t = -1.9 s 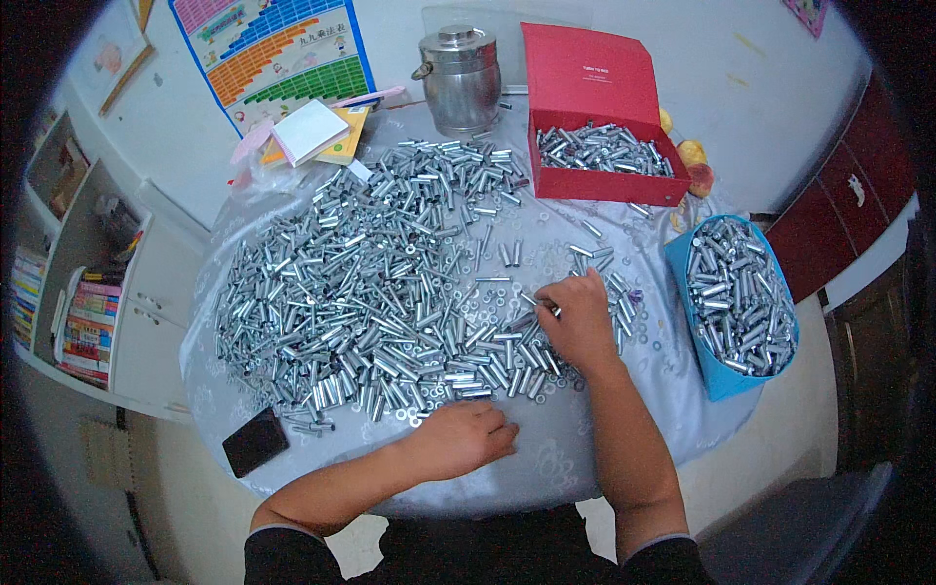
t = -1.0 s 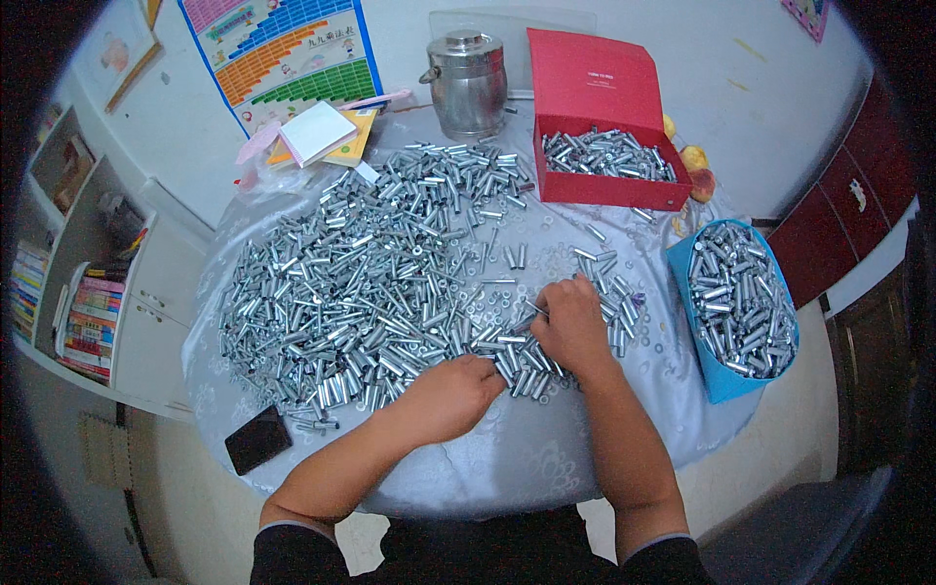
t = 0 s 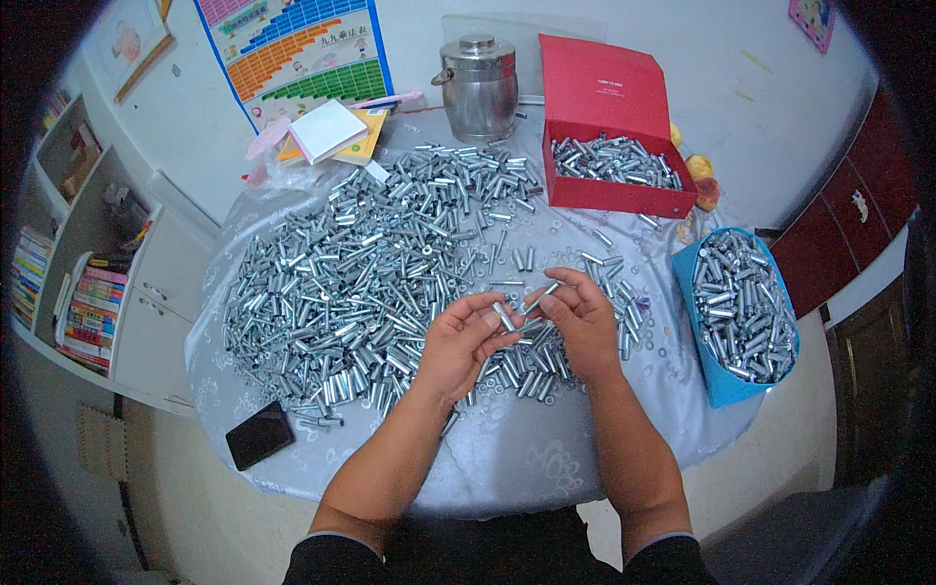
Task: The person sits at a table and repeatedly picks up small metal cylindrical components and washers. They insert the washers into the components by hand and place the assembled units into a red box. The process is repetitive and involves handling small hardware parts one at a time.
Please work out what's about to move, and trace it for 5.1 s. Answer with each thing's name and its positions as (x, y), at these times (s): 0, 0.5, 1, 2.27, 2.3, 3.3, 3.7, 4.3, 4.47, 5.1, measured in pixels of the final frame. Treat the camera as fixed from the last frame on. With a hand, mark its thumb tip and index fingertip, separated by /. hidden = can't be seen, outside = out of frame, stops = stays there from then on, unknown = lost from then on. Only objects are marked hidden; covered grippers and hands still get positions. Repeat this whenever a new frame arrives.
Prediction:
metal cylindrical sleeve: (505, 317) (518, 319) (511, 320) (464, 298) (463, 299) (484, 319) (505, 320) (506, 317) (508, 311) (497, 302)
small metal washer: hidden hidden hidden hidden hidden (529, 296) (522, 305) (512, 311) (521, 303) hidden
left hand: (495, 316)/(503, 299) (510, 333)/(511, 309) (510, 333)/(512, 308) (448, 292)/(464, 285) (447, 291)/(462, 284) (486, 327)/(491, 307) (495, 333)/(503, 314) (496, 332)/(503, 312) (496, 330)/(500, 312) (483, 317)/(487, 304)
right hand: (544, 301)/(547, 273) (545, 302)/(550, 280) (544, 305)/(547, 284) (553, 302)/(560, 295) (558, 298)/(564, 293) (535, 296)/(538, 287) (527, 303)/(524, 301) (520, 315)/(517, 307) (528, 306)/(523, 300) (547, 295)/(549, 289)

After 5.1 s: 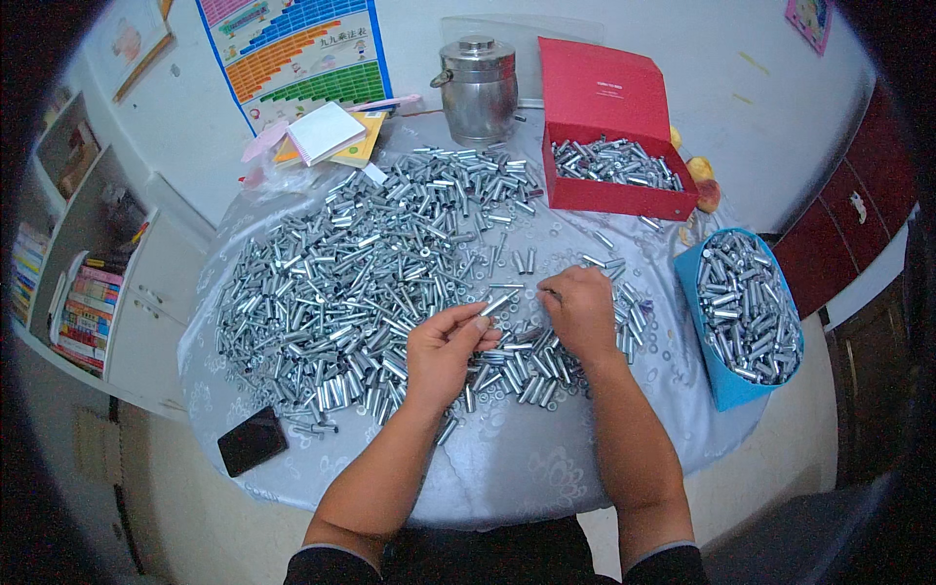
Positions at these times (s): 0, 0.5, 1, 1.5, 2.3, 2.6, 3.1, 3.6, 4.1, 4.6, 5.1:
right hand: (546, 298)/(548, 292) (542, 289)/(544, 286) (533, 293)/(527, 294) (523, 300)/(520, 295) (516, 314)/(523, 303) (517, 313)/(523, 298) (529, 302)/(528, 283) (527, 302)/(527, 289) (532, 291)/(528, 307) (530, 301)/(529, 308) (530, 304)/(530, 317)

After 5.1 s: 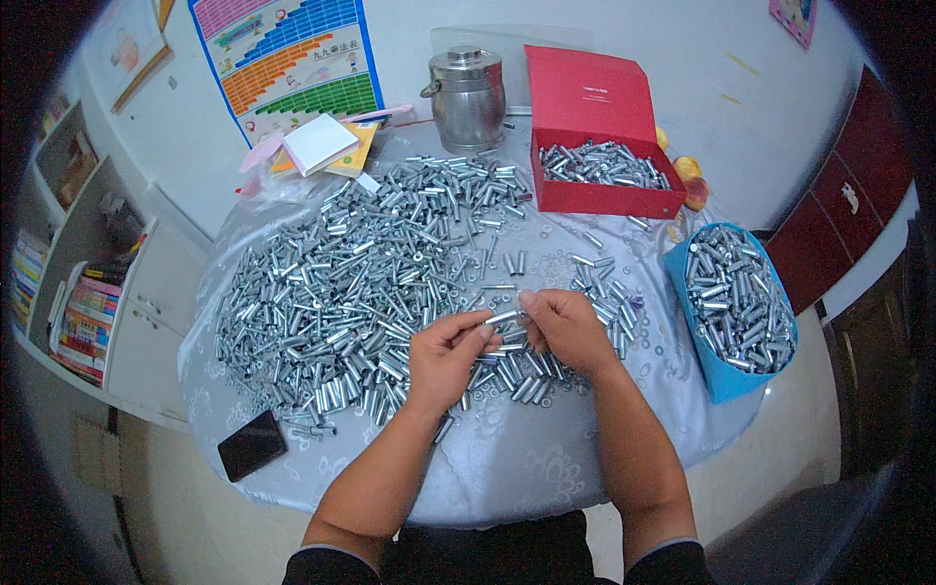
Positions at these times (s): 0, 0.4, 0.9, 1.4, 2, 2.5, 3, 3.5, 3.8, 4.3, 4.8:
metal cylindrical sleeve: (500, 317) (502, 318) (507, 315) (504, 318) (508, 312) (525, 306) (534, 295) (533, 301) (538, 278) (583, 184) hidden
small metal nut: hidden hidden hidden hidden (528, 307) (541, 301) (553, 295) (551, 300) hidden hidden hidden
left hand: (486, 330)/(489, 315) (486, 330)/(488, 313) (483, 318)/(491, 308) (485, 327)/(492, 313) (497, 320)/(500, 304) (503, 312)/(507, 303) (514, 304)/(516, 291) (514, 306)/(517, 296) (520, 285)/(523, 274) (509, 275)/(517, 268) (476, 271)/(481, 265)
right hand: (524, 302)/(524, 316) (523, 310)/(525, 316) (528, 307)/(526, 310) (525, 311)/(523, 311) (532, 317)/(525, 300) (545, 310)/(543, 298) (550, 302)/(548, 290) (549, 303)/(547, 300) (561, 277)/(555, 278) (586, 190)/(587, 186) (522, 268)/(530, 258)

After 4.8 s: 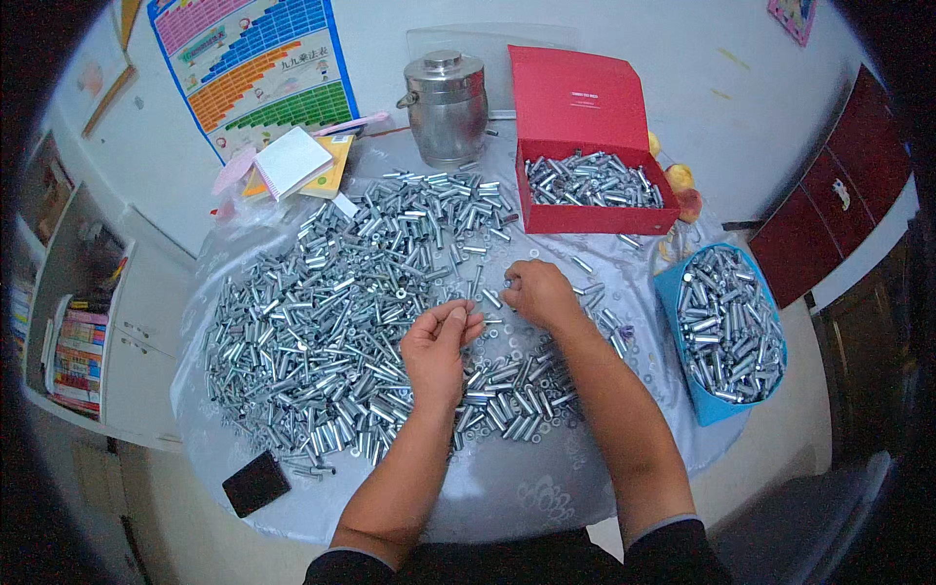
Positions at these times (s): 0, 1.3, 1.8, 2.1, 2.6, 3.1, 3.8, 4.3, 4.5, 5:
metal cylindrical sleeve: hidden (443, 329) (455, 334) (462, 336) (458, 329) (457, 320) (497, 343) (474, 327) (470, 322) (482, 329)
metal bolt: hidden (489, 282) (485, 335) (468, 353) hidden hidden hidden hidden hidden hidden
left hand: (459, 311)/(465, 303) (435, 331)/(437, 317) (445, 335)/(446, 322) (456, 340)/(460, 325) (461, 345)/(452, 319) (450, 337)/(451, 321) (482, 357)/(491, 341) (461, 344)/(466, 332) (454, 340)/(458, 325) (466, 345)/(471, 331)
right hand: (506, 294)/(515, 282) (483, 295)/(487, 285) (496, 345)/(503, 334) (477, 363)/(482, 352) (540, 319)/(545, 313) (520, 344)/(526, 334) (521, 326)/(517, 326) (522, 331)/(524, 324) (537, 306)/(543, 302) (525, 309)/(525, 309)

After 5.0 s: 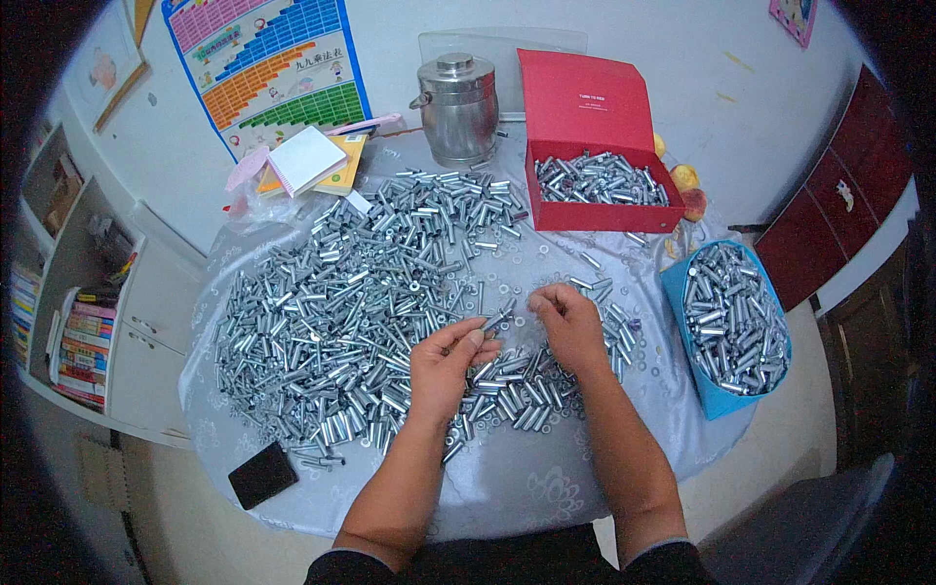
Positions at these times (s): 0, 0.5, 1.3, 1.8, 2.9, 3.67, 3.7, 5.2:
metal cylindrical sleeve: (494, 320) (507, 332) (474, 312) (492, 322) stops
left hand: (478, 335)/(484, 322) (489, 343)/(497, 331) (456, 326)/(458, 314) (473, 333)/(478, 323) stops
right hand: (537, 301)/(536, 302) (532, 315)/(526, 321) (511, 333)/(513, 323) (525, 318)/(527, 310) (524, 332)/(519, 318) (522, 332)/(518, 318) (523, 333)/(518, 318) (521, 334)/(520, 329)

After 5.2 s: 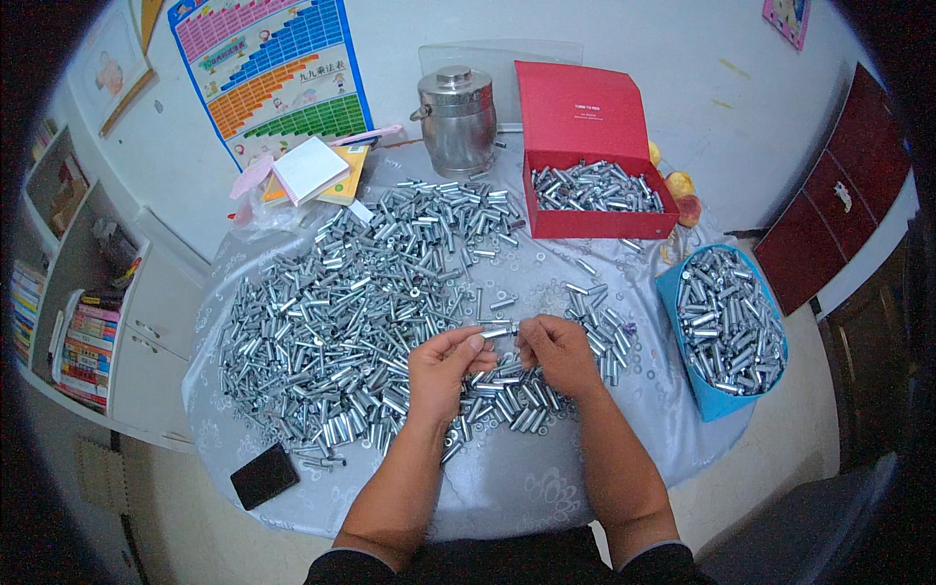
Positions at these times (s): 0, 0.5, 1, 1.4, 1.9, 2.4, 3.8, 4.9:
metal cylindrical sleeve: (494, 332) (495, 333) (498, 336) (535, 311) (571, 217) (569, 211) hidden hidden
metal cylindrical sleeve: hidden hidden hidden hidden hidden hidden (544, 315) (514, 364)
left hand: (476, 339)/(481, 330) (479, 342)/(482, 330) (484, 347)/(485, 333) (521, 320)/(522, 306) (559, 220)/(560, 214) (562, 206)/(553, 210) (500, 326)/(506, 312) (452, 348)/(450, 338)
right hand: (517, 338)/(517, 334) (523, 324)/(521, 333) (522, 327)/(518, 340) (555, 305)/(550, 316) (589, 212)/(580, 226) (582, 205)/(587, 216) (541, 324)/(544, 310) (504, 370)/(500, 352)

